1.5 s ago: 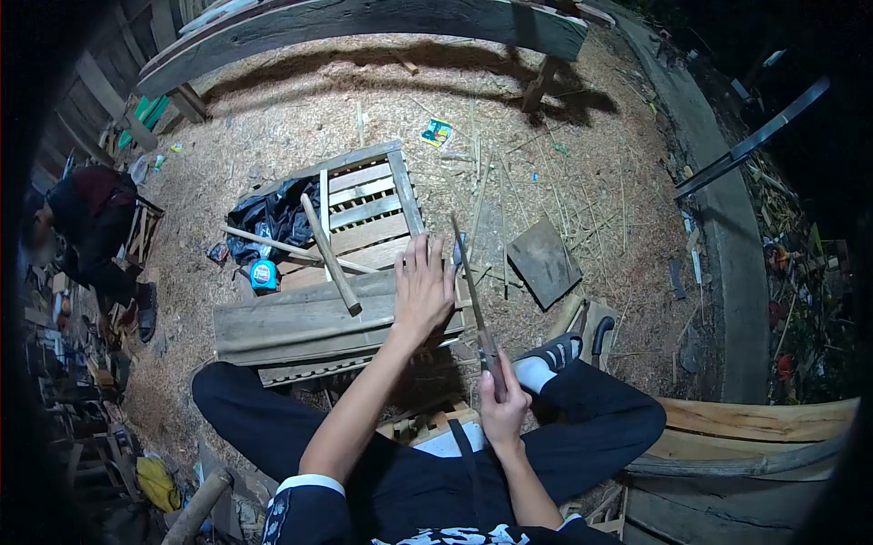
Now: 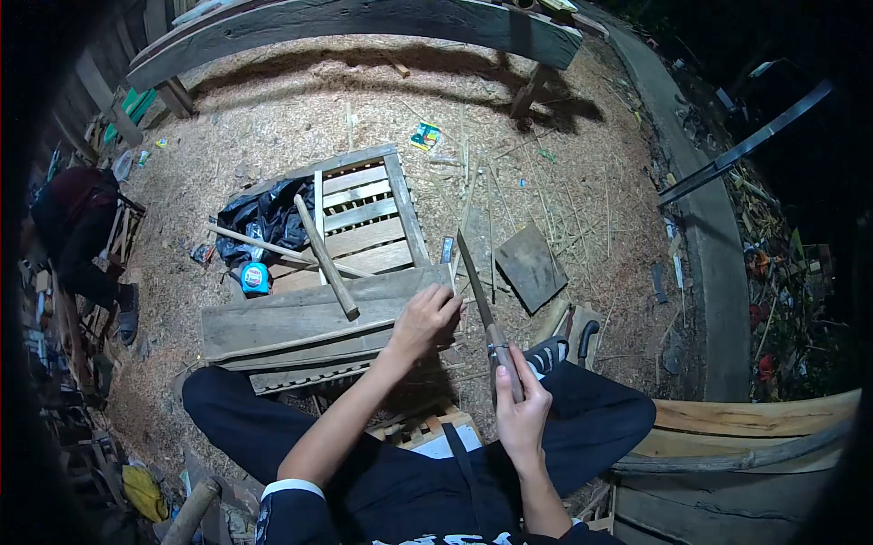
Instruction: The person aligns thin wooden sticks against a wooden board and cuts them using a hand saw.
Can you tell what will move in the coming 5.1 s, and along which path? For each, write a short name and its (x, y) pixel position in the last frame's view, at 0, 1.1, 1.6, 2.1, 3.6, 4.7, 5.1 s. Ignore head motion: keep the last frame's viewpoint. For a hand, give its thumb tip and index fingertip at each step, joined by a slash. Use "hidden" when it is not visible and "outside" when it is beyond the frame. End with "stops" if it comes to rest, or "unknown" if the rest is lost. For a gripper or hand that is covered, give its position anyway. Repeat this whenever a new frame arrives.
hand saw with wooden handle: (494, 335) (495, 349) (496, 349) (490, 354) (502, 373) (487, 331) (485, 323)
right hand: (502, 365)/(517, 344) (504, 377)/(515, 357) (507, 378)/(517, 359) (498, 390)/(509, 369) (513, 404)/(524, 381) (499, 363)/(506, 343) (495, 355)/(504, 335)

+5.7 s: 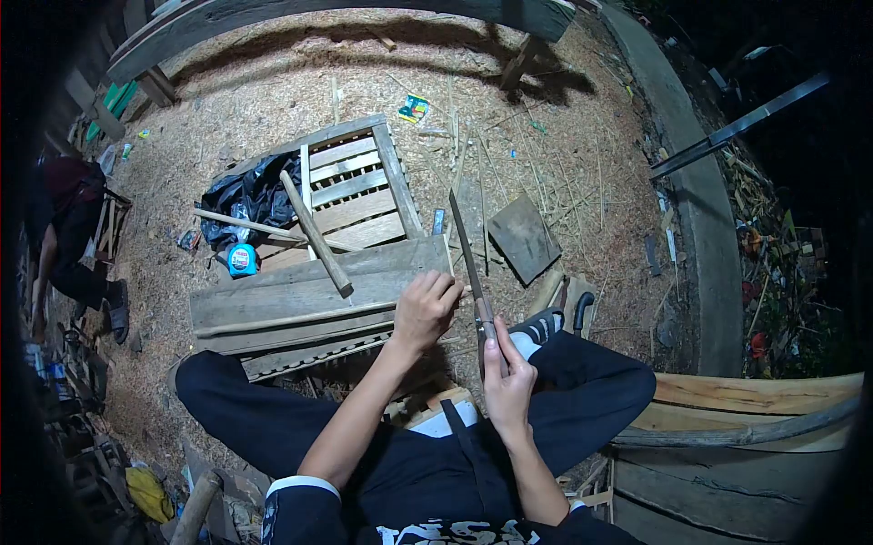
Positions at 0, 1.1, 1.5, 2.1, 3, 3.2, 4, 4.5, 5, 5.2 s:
hand saw with wooden handle: (480, 304) (496, 339) (481, 296) (494, 334) (483, 318) (498, 321) (498, 344) (484, 312) (495, 331) (500, 338)
right hand: (489, 339)/(497, 318) (508, 372)/(515, 350) (489, 323)/(499, 302) (510, 366)/(518, 343) (493, 352)/(501, 331) (509, 357)/(519, 335) (511, 375)/(514, 354) (490, 344)/(500, 324) (509, 367)/(511, 348) (511, 372)/(513, 352)

